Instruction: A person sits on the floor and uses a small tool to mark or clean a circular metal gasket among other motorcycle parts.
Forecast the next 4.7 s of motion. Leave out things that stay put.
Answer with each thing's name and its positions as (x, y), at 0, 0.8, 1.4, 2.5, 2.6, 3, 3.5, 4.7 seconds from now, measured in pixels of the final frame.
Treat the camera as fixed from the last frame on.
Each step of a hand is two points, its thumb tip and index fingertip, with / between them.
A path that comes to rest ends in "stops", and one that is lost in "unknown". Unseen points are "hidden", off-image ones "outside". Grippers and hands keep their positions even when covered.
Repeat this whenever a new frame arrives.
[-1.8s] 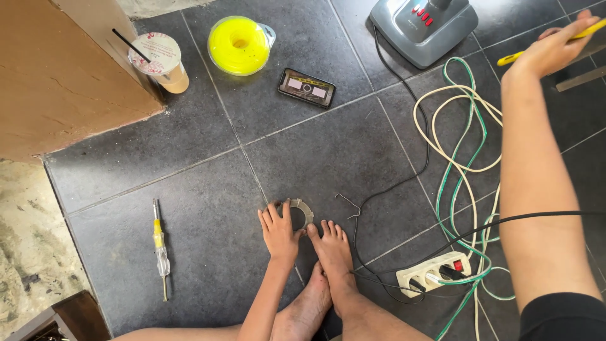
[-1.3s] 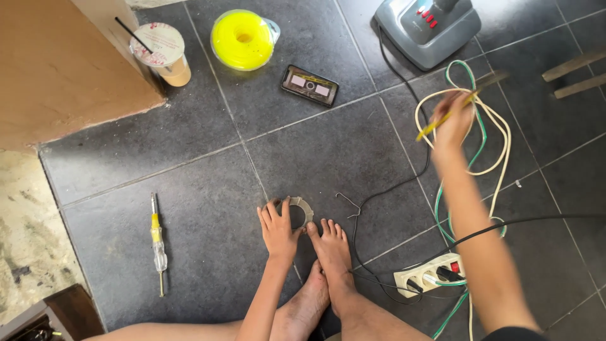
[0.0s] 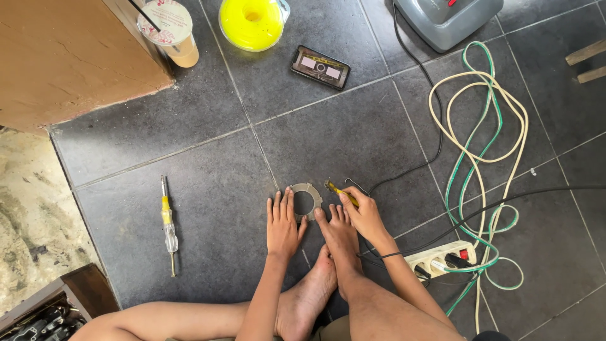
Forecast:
yellow-handled wire brush: (347, 197) (344, 122) (339, 120) (339, 122) (338, 122) (334, 176) (328, 206) (318, 197)
left hand: (305, 217)/(290, 191) (303, 217)/(289, 193) (305, 217)/(292, 193) (305, 218)/(293, 194) (305, 218)/(292, 193) (306, 218)/(293, 192) (303, 218)/(306, 196) (306, 214)/(291, 184)
right hand: (344, 196)/(340, 197) (340, 116)/(346, 96) (333, 109)/(342, 81) (330, 112)/(345, 83) (331, 113)/(344, 85) (337, 181)/(330, 166) (336, 216)/(324, 205) (308, 207)/(318, 197)

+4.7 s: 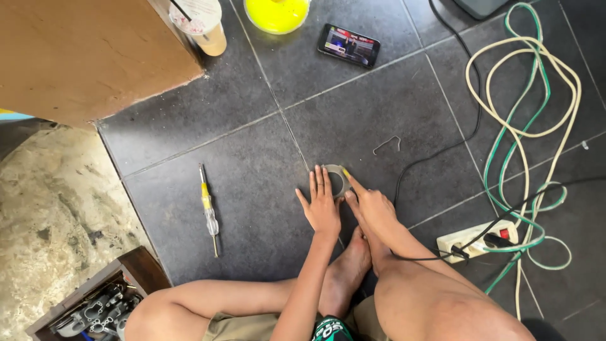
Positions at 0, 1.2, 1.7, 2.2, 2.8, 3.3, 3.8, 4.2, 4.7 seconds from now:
left hand: (340, 198)/(324, 169) (333, 205)/(319, 173) (332, 206)/(319, 173) (333, 208)/(318, 176) (332, 205)/(318, 173) stops
right hand: (343, 192)/(352, 181) (341, 197)/(344, 192) (348, 200)/(342, 184) (345, 201)/(342, 189) (342, 198)/(347, 195) (343, 195)/(343, 182) (341, 196)/(343, 186) (340, 193)/(349, 193) (337, 196)/(345, 196)

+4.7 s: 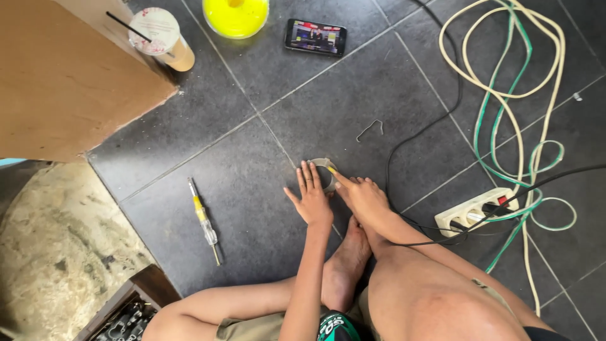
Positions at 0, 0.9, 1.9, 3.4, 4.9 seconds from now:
yellow-handled wire brush: (338, 175) (337, 180) (332, 176) (340, 175) (349, 170)
left hand: (330, 195)/(311, 166) (329, 195)/(310, 165) (330, 201)/(307, 170) (331, 199)/(308, 167) (328, 202)/(296, 164)
right hand: (332, 189)/(342, 187) (326, 187)/(341, 184) (333, 191)/(333, 181) (335, 185)/(337, 177) (351, 177)/(341, 164)

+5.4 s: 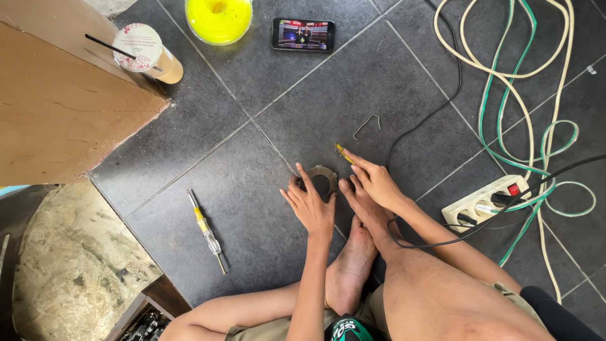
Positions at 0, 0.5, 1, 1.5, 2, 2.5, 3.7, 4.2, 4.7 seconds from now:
yellow-handled wire brush: (350, 159) (328, 59) (322, 59) (328, 123) (332, 106) (322, 73) (316, 66) stops
left hand: (334, 197)/(297, 166) (340, 196)/(288, 172) (341, 195)/(286, 174) (335, 194)/(293, 163) (336, 193)/(301, 161) (337, 195)/(303, 165) stops
right hand: (352, 166)/(345, 149) (328, 68)/(335, 41) (320, 66)/(328, 36) (323, 127)/(328, 108) (329, 109)/(325, 90) (312, 72)/(316, 40) (311, 67)/(315, 35) stops

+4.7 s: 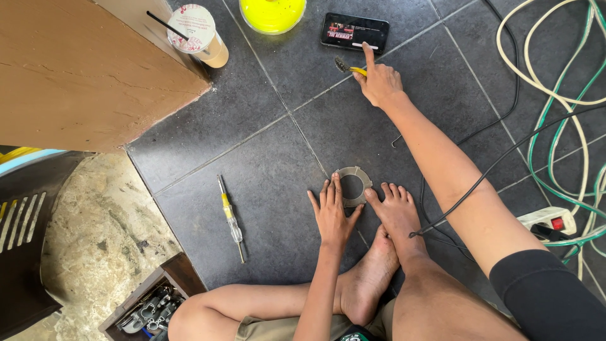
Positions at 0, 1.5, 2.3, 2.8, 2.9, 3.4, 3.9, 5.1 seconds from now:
yellow-handled wire brush: (363, 72) (375, 119) (392, 175) (382, 176) (371, 171) (382, 194) (380, 180) (385, 185)
circular metal gasket ring: (351, 187) (352, 183) (356, 180) (359, 179) (358, 179) (362, 185) (369, 180) (367, 179)
left hand: (361, 207)/(334, 174) (361, 205)/(339, 169) (361, 202)/(340, 168) (345, 185)/(331, 176) (346, 186)/(331, 177) (348, 181)/(350, 164) (354, 185)/(359, 162) (351, 186)/(358, 161)
right hand: (358, 73)/(367, 42) (368, 127)/(373, 111) (400, 184)/(386, 174) (376, 184)/(394, 175) (372, 184)/(385, 174) (373, 201)/(394, 198) (365, 198)/(391, 189) (376, 193)/(397, 183)

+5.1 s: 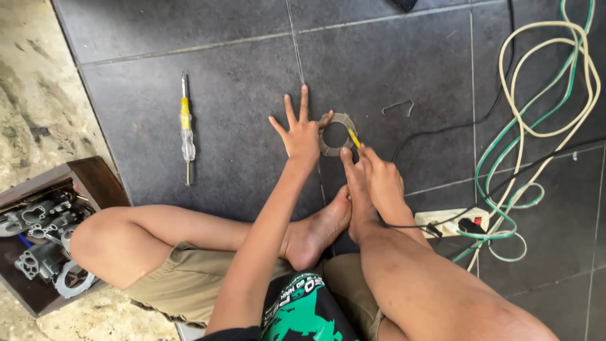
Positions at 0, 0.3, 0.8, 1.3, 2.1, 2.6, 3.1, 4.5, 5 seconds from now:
yellow-handled wire brush: (358, 144) (354, 150) (353, 134) (356, 142) (391, 132) (463, 129) (470, 127) (419, 120) (412, 118)
left hand: (316, 136)/(332, 112) (316, 136)/(331, 113) (316, 138)/(331, 115) (316, 135)/(331, 112) (317, 139)/(331, 113) (318, 141)/(331, 118) (318, 141)/(330, 118) (274, 153)/(293, 162) (344, 201)/(343, 154)
right hand: (350, 149)/(367, 146) (356, 158)/(354, 153) (351, 152)/(359, 145) (352, 158)/(362, 149) (391, 144)/(390, 136) (458, 145)/(460, 139) (467, 141)/(470, 132) (418, 138)/(423, 127) (411, 135)/(416, 126)

